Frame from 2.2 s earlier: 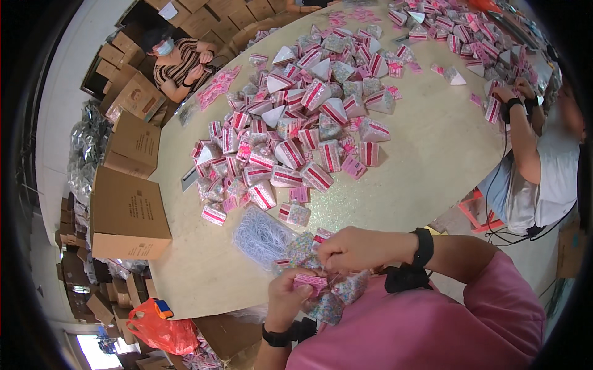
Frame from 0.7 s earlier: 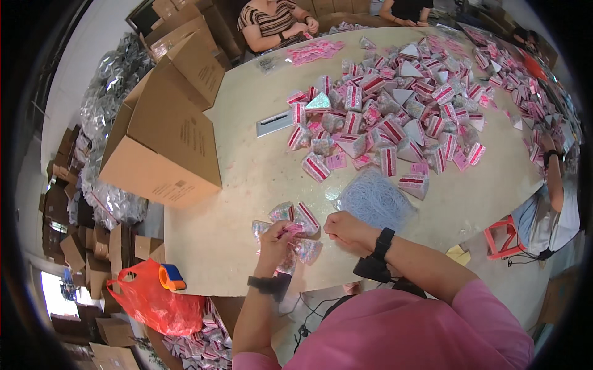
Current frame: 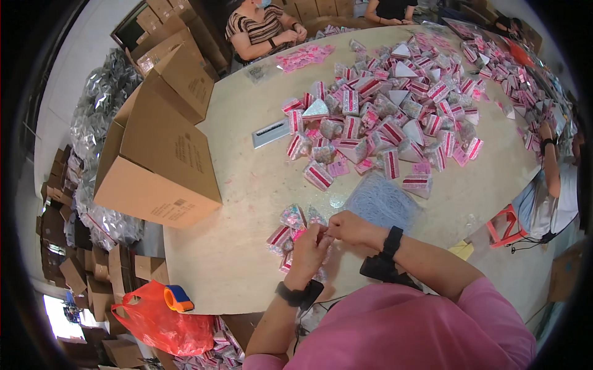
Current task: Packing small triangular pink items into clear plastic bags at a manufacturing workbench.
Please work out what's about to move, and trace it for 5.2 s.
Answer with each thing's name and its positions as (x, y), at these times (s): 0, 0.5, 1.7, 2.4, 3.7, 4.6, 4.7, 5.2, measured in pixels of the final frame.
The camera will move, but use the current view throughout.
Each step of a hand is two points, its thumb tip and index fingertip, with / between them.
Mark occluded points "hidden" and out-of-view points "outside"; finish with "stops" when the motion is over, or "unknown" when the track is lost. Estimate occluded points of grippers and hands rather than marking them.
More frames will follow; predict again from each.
bunch of pink triangular packets: (295, 239) (308, 241) stops
left hand: (331, 238)/(326, 231) (313, 240)/(314, 242) (293, 239)/(294, 242) (301, 238)/(300, 240) (307, 231)/(308, 234) (302, 232)/(301, 237) stops
right hand: (329, 232)/(334, 235) (347, 223)/(348, 227) (325, 207)/(322, 207) (310, 237)/(308, 233) (328, 234)/(333, 239) (312, 238)/(314, 240) (310, 236)/(313, 240) (311, 229)/(317, 234)

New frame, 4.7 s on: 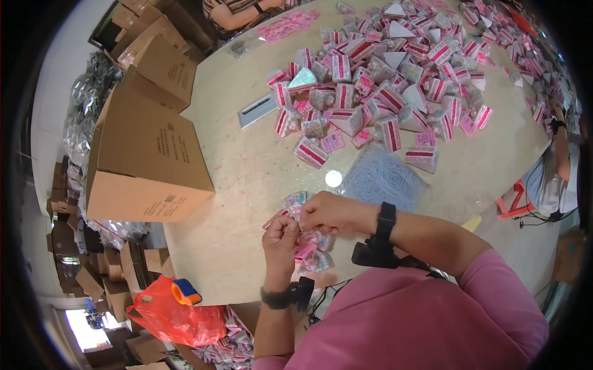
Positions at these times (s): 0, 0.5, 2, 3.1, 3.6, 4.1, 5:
bunch of pink triangular packets: (305, 235) (304, 233) (306, 233) (307, 231) (303, 229) (302, 234) (293, 228)
left hand: (294, 222)/(293, 227) (293, 221)/(294, 225) (296, 220)/(297, 221) (302, 222)/(300, 218) (311, 215)/(314, 222) (305, 215)/(305, 225) (285, 229)/(302, 229)
right hand: (303, 227)/(307, 230) (303, 219)/(310, 224) (311, 221)/(314, 222) (321, 224)/(324, 227) (319, 217)/(321, 221) (320, 223)/(309, 209) (313, 269)/(313, 262)

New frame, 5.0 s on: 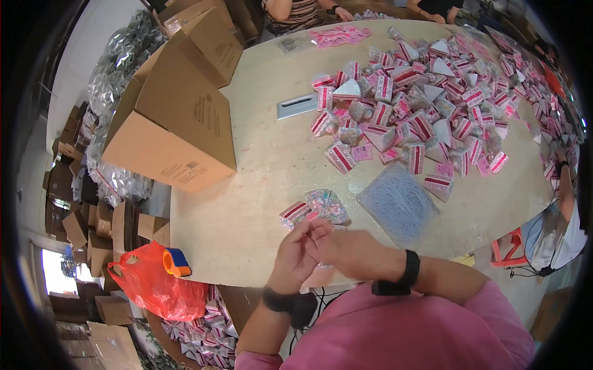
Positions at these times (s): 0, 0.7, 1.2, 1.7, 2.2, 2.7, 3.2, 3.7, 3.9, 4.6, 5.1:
bunch of pink triangular packets: (317, 217) (314, 237) (320, 231) (319, 233) (321, 232) (324, 230) (315, 243) (321, 233) (313, 251) (290, 224) (254, 187)
left hand: (307, 218)/(324, 222) (312, 236)/(315, 236) (305, 233)/(305, 233) (306, 231)/(305, 235) (308, 235)/(308, 237) (301, 225)/(303, 226) (297, 226)/(296, 230) (294, 226)/(294, 226) (295, 231)/(291, 214) (245, 191)/(248, 194) (254, 182)/(255, 190)
right hand: (328, 260)/(329, 254) (316, 227)/(320, 227) (315, 240)/(317, 233) (313, 234)/(314, 236) (314, 227)/(313, 231) (307, 230)/(308, 228) (304, 226)/(307, 227) (295, 225)/(300, 227) (292, 212)/(293, 215) (353, 227)/(353, 231) (418, 226)/(417, 231)

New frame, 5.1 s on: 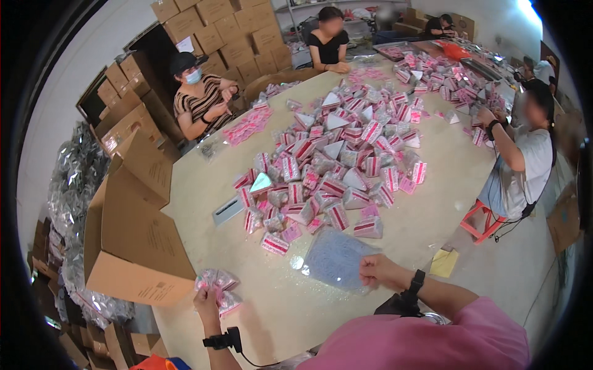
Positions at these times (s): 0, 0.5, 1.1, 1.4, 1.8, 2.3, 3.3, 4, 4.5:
clear bag of pale blue strings: (339, 260) (339, 260) (339, 260) (339, 260) (335, 261) (332, 265) (366, 266) (420, 221) (420, 221)
triangular packet with pink tag: (369, 228) (369, 228) (369, 228) (369, 228) (369, 228) (375, 212) (424, 170) (418, 209) (393, 246)
left hand: (213, 287)/(216, 293) (296, 298)/(292, 293) (312, 292)/(301, 282) (313, 286)/(303, 279) (310, 281)/(301, 276) (308, 289)/(293, 287) (346, 298)/(343, 296) (384, 231)/(396, 236) (354, 246)/(361, 237)
right hand: (360, 271)/(363, 275) (375, 262)/(374, 260) (378, 247)/(384, 239) (385, 256)/(392, 249) (368, 257)/(374, 246) (379, 221)/(381, 225) (432, 168)/(421, 177) (422, 203)/(405, 210) (398, 240)/(381, 245)

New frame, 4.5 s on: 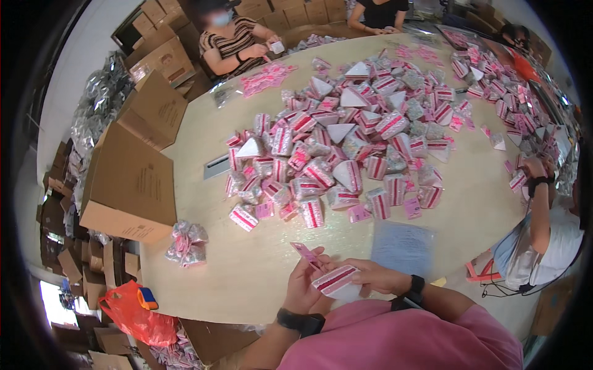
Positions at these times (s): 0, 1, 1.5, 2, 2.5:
triangular packet with pink tag: (337, 282) (202, 311) (203, 309) (207, 307) (212, 305)
triangular packet with pink tag: (244, 217) (241, 216) (239, 242) (249, 267) (246, 268)
left hand: (306, 258)/(321, 249) (197, 285)/(219, 291) (196, 278)/(219, 286) (195, 283)/(217, 287) (195, 277)/(218, 281)
right hand: (348, 278)/(334, 269) (248, 227)/(249, 205) (237, 249)/(237, 232) (264, 252)/(265, 241) (265, 260)/(275, 254)

